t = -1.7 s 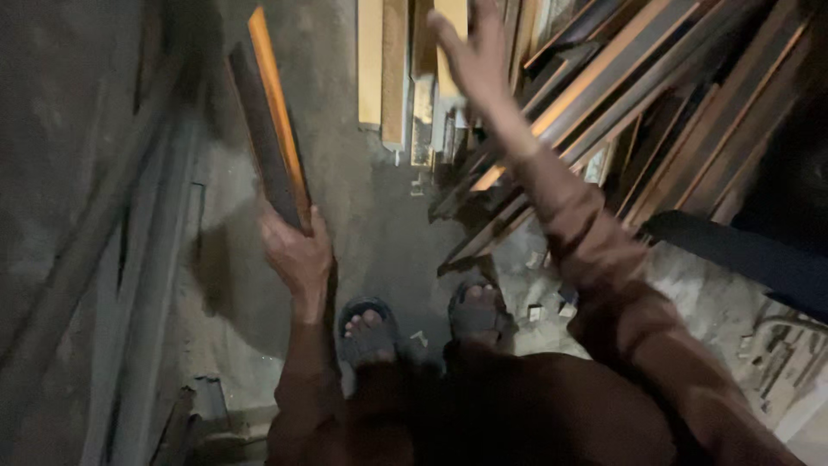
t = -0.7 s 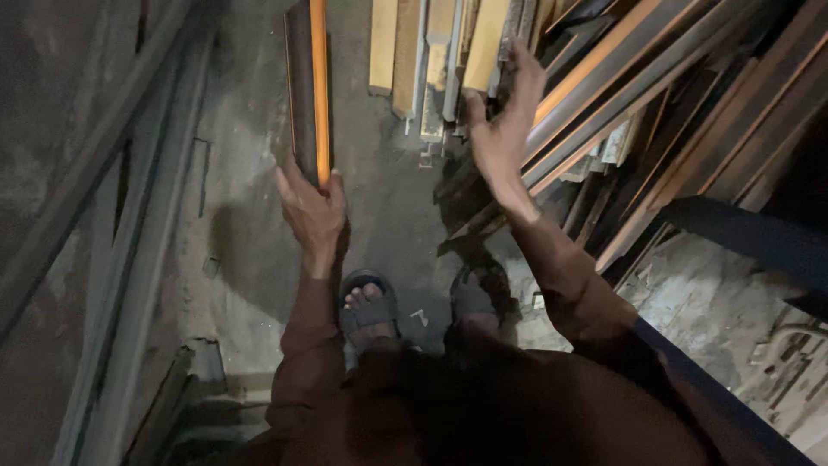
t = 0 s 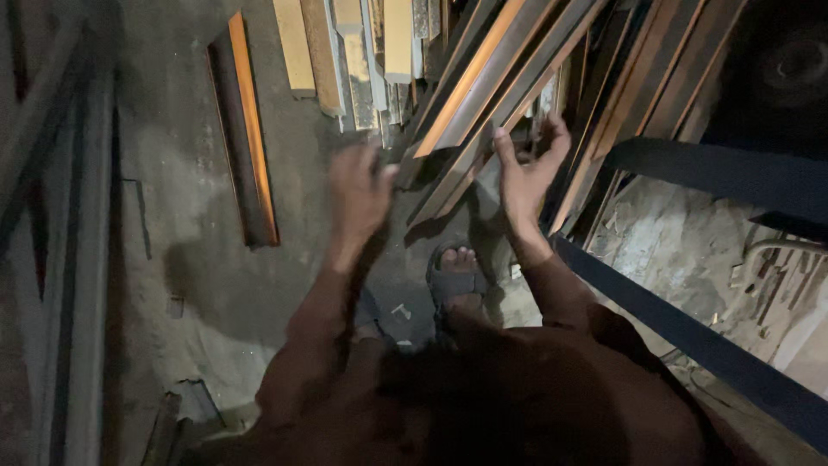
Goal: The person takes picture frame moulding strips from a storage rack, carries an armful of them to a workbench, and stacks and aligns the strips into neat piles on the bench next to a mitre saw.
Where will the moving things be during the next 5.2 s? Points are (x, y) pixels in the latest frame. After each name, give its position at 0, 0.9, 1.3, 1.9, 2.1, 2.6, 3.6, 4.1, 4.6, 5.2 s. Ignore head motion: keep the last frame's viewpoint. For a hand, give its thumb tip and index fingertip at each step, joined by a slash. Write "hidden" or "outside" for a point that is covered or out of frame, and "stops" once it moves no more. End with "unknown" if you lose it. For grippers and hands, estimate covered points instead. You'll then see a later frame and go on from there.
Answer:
short dark moulding strip with orange edge: (498, 116) (233, 124) (223, 149) stops
long glossy brown and orange moulding strip: (537, 71) (512, 129) (493, 116) (462, 152) (457, 157) (475, 143) (471, 132) (471, 115) (231, 139) (146, 128)
grey-backed moulding strip with orange edge: (472, 71) (472, 71) (472, 71) (472, 71) (472, 71) (472, 71) (472, 71) (472, 71) (472, 71) (414, 123)
left hand: (392, 174)/(377, 145) (244, 208)/(229, 202) (378, 215)/(364, 187) (384, 265)/(385, 224) (364, 241)/(395, 226) (384, 267)/(374, 236) (382, 287)/(362, 241) (379, 259)/(361, 227) (258, 264)/(210, 258) (209, 254)/(140, 252)
right hand: (501, 134)/(552, 114) (493, 165)/(525, 134) (451, 172)/(498, 147) (463, 159)/(474, 136) (469, 161)/(480, 136) (449, 170)/(463, 153) (429, 170)/(442, 157) (397, 213)/(425, 180) (408, 176)/(436, 144) (393, 161)/(406, 147)

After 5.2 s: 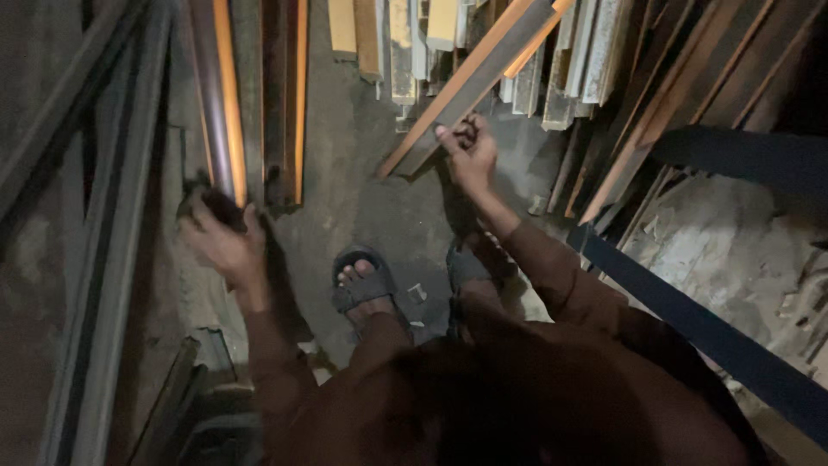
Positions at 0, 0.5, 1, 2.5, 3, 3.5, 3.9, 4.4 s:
long glossy brown and orange moulding strip: (217, 71) (229, 111) stops
grey-backed moulding strip with orange edge: (466, 91) (391, 173) (258, 84) (276, 92) (276, 92) hidden hidden hidden
glossy dark and orange moulding strip: (543, 32) (543, 32) (543, 32) hidden (422, 81) (261, 97) (274, 82) (274, 82)
left hand: (256, 200)/(197, 189) (366, 215)/(353, 162) (279, 164)/(227, 136) (338, 154)/(321, 115) (429, 154)/(402, 86) (274, 172)/(255, 143) (279, 167)/(261, 132) (299, 160)/(265, 130)
right hand: (439, 133)/(453, 122) (435, 173)/(410, 155) (501, 24)/outside unknown

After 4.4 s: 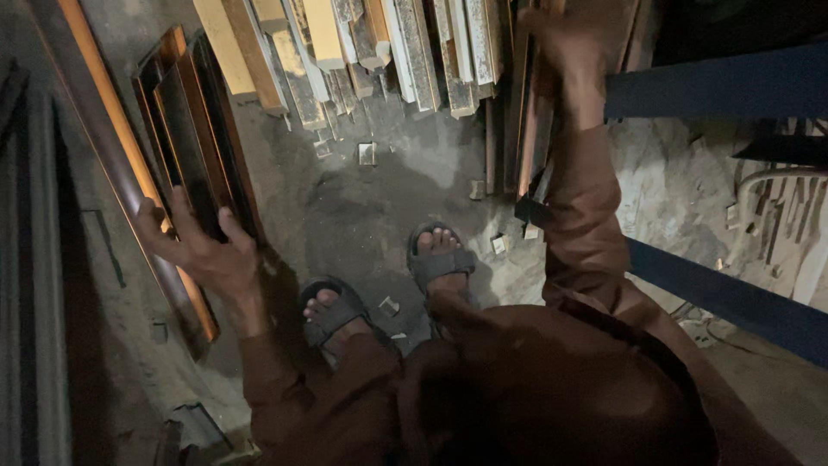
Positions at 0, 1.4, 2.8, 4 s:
dark grey moulding strip: hidden (218, 153) (242, 156) (242, 156)
glossy brown and orange moulding strip: hidden hidden (385, 132) (209, 145)
left hand: (226, 213)/(180, 193) (250, 230)/(223, 217) (321, 218)/(313, 189) (240, 195)/(209, 173)
right hand: (526, 10)/outside (494, 114)/(535, 53) (384, 167)/(405, 112) (506, 144)/(574, 92)

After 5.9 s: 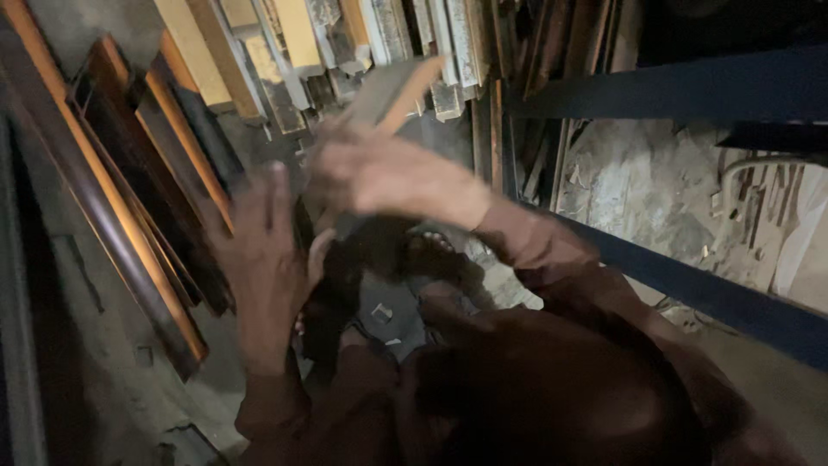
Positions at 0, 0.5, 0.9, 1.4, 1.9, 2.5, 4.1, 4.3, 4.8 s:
short mitred moulding strip with orange edge: (362, 136) (111, 183) (130, 171) (130, 171) hidden hidden hidden hidden hidden
short mitred moulding strip with orange edge: hidden hidden hidden (381, 121) (115, 183) (135, 176) stops
mitred brown and orange moulding strip: hidden hidden hidden hidden hidden hidden (526, 30) (520, 60) (384, 206)
left hand: (322, 242)/(275, 181) (192, 244)/(116, 241) (215, 220)/(166, 202) (316, 227)/(261, 188) (176, 258)/(133, 247) (177, 247)/(99, 250) (216, 246)/(127, 244) (235, 236)/(140, 229) (301, 265)/(269, 219)
right hand: (342, 189)/(316, 184) outside outside (356, 164)/(321, 165) (538, 3)/outside outside outside (523, 59)/(529, 7) (399, 161)/(395, 157)

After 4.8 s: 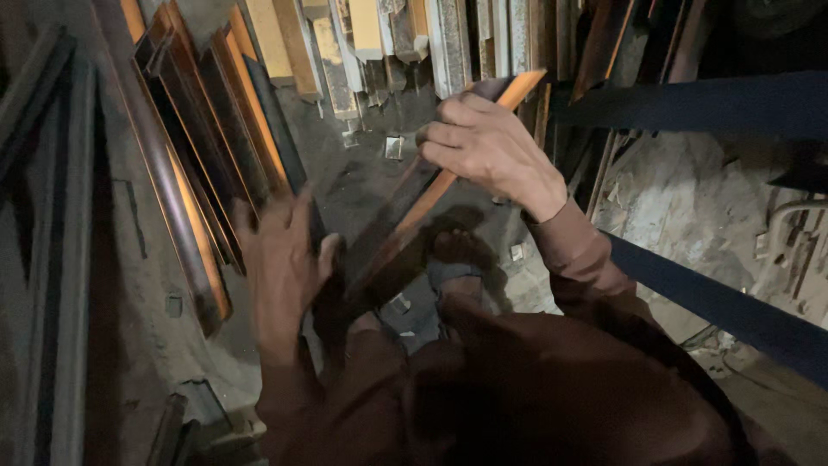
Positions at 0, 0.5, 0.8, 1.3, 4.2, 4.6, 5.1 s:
mitred brown and orange moulding strip: (420, 194) (378, 115) (219, 152) (216, 157) (216, 157) hidden hidden
dark brown moulding strip: hidden hidden hidden hidden (441, 133) (202, 149) (175, 109)
left hand: (332, 241)/(309, 191) (328, 233)/(313, 204) (261, 235)/(221, 214) (276, 237)/(247, 213) (418, 238)/(381, 182) (281, 235)/(237, 227) (234, 223)/(196, 211)
right hand: (442, 151)/(439, 146) (530, 34)/outside (605, 10)/outside (598, 14)/outside (453, 96)/(452, 89) (439, 58)/(445, 30) unknown

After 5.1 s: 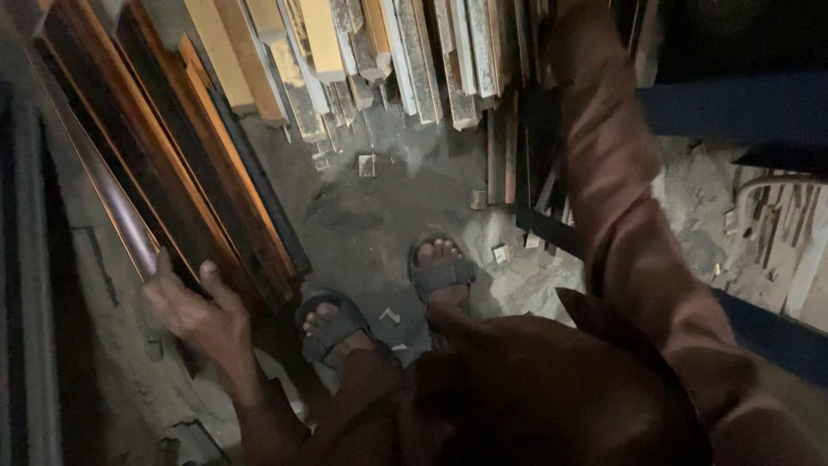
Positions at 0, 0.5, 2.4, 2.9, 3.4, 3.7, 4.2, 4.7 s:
long glossy brown and orange moulding strip: (114, 201) (114, 201) (114, 201) (114, 201) (114, 201) (114, 201) (115, 216) (121, 239)
dark grey moulding strip: (259, 181) (259, 181) (259, 181) (259, 181) (259, 181) (259, 181) (226, 151) (237, 171)
dark brown moulding strip with orange edge: hidden hidden (144, 186) (154, 201) hidden hidden hidden hidden
mitred grey and orange moulding strip: hidden hidden hidden (341, 112) (167, 207) (169, 208) (212, 191) (230, 189)
left hand: (206, 260)/(164, 251) (220, 260)/(143, 254) (219, 261)/(168, 245) (212, 258)/(154, 253) (228, 257)/(143, 242) (232, 240)/(139, 239) (209, 227)/(120, 218) (221, 228)/(157, 217)

